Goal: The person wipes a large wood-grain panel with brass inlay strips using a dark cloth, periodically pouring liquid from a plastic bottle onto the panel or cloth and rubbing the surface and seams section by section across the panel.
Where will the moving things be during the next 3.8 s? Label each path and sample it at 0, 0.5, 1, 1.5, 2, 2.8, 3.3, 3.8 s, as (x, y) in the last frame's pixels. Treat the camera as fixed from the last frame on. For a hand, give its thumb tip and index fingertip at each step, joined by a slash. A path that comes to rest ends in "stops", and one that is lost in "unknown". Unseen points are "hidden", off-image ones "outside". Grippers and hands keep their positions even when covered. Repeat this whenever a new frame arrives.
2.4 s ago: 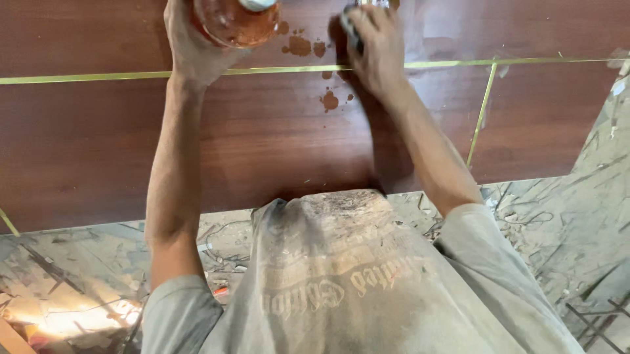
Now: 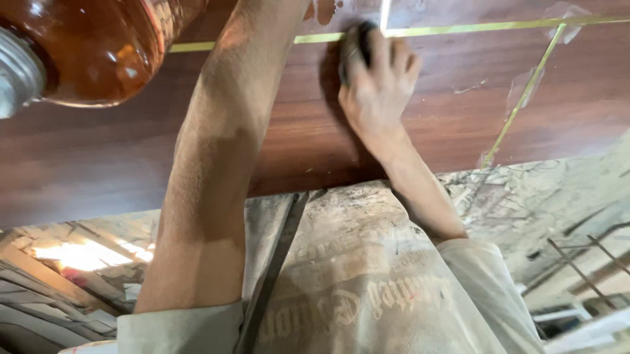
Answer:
dark grey cloth: (356, 47) (415, 49) (380, 51) (391, 53) (395, 47) outside outside hidden
right hand: (375, 57)/(371, 28) (392, 57)/(397, 32) (366, 56)/(368, 37) (365, 60)/(366, 41) (379, 57)/(379, 35) outside outside outside

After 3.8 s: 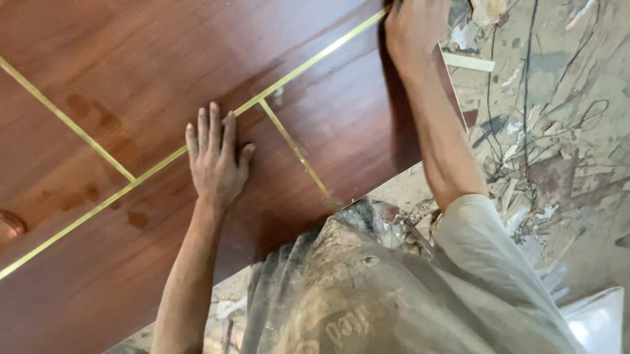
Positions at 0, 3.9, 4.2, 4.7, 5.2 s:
plastic bottle of amber liquid: (10, 226) (10, 226) (10, 226) (10, 226) outside
dark grey cloth: hidden (285, 90) (249, 73) (395, 67) (418, 102)
left hand: (250, 144)/(227, 112) (263, 112)/(254, 117) (254, 105)/(235, 83) (62, 183)/(24, 257) outside
right hand: (386, 11)/outside (282, 92)/(275, 82) (251, 78)/(243, 74) (388, 61)/(390, 44) (425, 106)/(412, 96)

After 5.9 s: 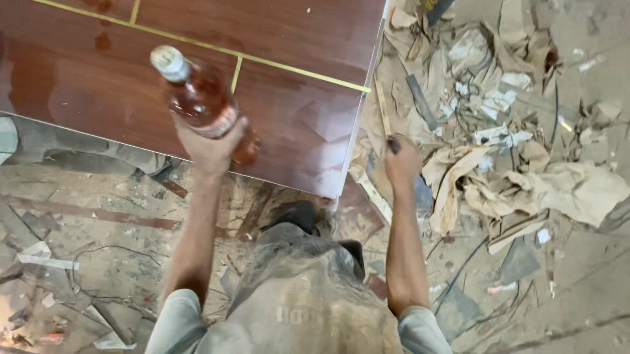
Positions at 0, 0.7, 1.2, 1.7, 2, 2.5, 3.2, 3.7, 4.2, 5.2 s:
plastic bottle of amber liquid: (209, 110) (382, 68) (231, 175) (255, 194) (276, 218) (286, 251) (259, 235) (285, 230) (278, 233) (293, 227)
dark grey cloth: (394, 146) (478, 97) (422, 46) (287, 25) (200, 82) (220, 112) (225, 104) (243, 118) (222, 160) (213, 156)
left hand: (246, 121)/(184, 87) (404, 87)/(357, 56) (252, 187)/(215, 191) (273, 181)/(231, 213) (298, 193)/(262, 228) (304, 221)/(277, 256) (272, 210)/(239, 247) (303, 199)/(275, 240) (298, 202)/(265, 251) (305, 198)/(280, 233)
right hand: (390, 146)/(392, 136) (490, 89)/(475, 81) (421, 33)/(409, 31) (287, 34)/(272, 24) (197, 83)/(189, 80) (225, 110)/(221, 113) (219, 111)/(217, 110) (249, 117)/(238, 119) (234, 154)/(224, 157) (216, 158)/(207, 161)

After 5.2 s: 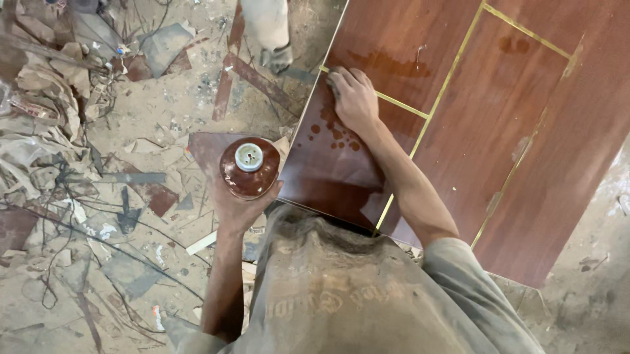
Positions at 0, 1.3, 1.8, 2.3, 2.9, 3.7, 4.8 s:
plastic bottle of amber liquid: (249, 170) (252, 182) (257, 178) (254, 186) (404, 271) (474, 267) (518, 220)
dark grey cloth: (334, 79) (436, 29) (433, 55) (411, 95) (482, 277) (547, 238) (620, 141)
left hand: (279, 183)/(243, 150) (274, 194)/(238, 162) (280, 192)/(249, 156) (279, 199)/(250, 163) (405, 283)/(387, 240) (477, 276)/(452, 242) (509, 221)/(485, 217)
right hand: (331, 81)/(329, 71) (427, 41)/(426, 35) (441, 51)/(444, 42) (411, 95)/(415, 86) (503, 286)/(495, 266) (557, 240)/(549, 222) (623, 139)/(613, 125)

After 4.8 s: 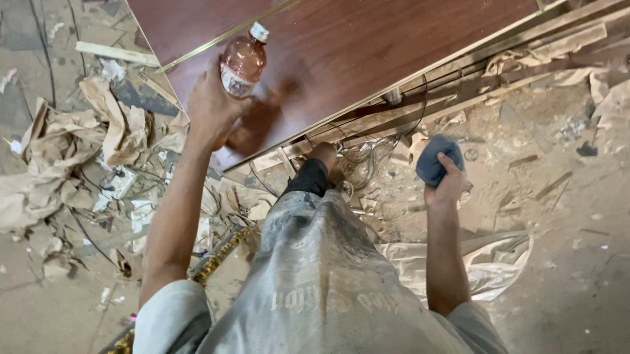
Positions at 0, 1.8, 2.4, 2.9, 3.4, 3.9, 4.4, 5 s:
plastic bottle of amber liquid: (239, 73) hidden outside stops
dark grey cloth: (438, 160) (247, 55) (211, 57) (248, 41) (220, 53) (196, 73) (175, 80) (192, 79)
left hand: (252, 100)/(219, 54) outside (167, 75)/(168, 76) (167, 75)/(169, 75) (165, 77)/(167, 75) (166, 77)/(168, 76) (157, 86)/(145, 89) (178, 85)/(149, 90)
right hand: (439, 155)/(443, 140) (257, 61)/(249, 47) (222, 65)/(206, 55) (251, 45)/(237, 33) (224, 59)/(210, 50) (210, 78)/(191, 69) (196, 87)/(184, 77) (201, 88)/(195, 77)

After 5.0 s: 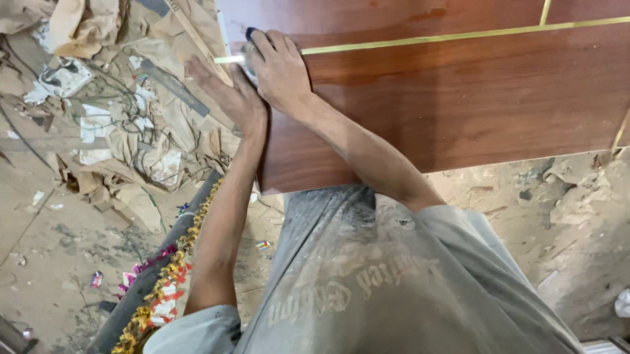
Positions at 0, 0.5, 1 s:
dark grey cloth: (250, 53) (255, 56) (482, 54)
left hand: (236, 63)/(196, 54) (252, 76)/(236, 46) (266, 73)/(257, 52)
right hand: (259, 68)/(255, 52) (265, 77)/(261, 52) (477, 61)/(489, 43)

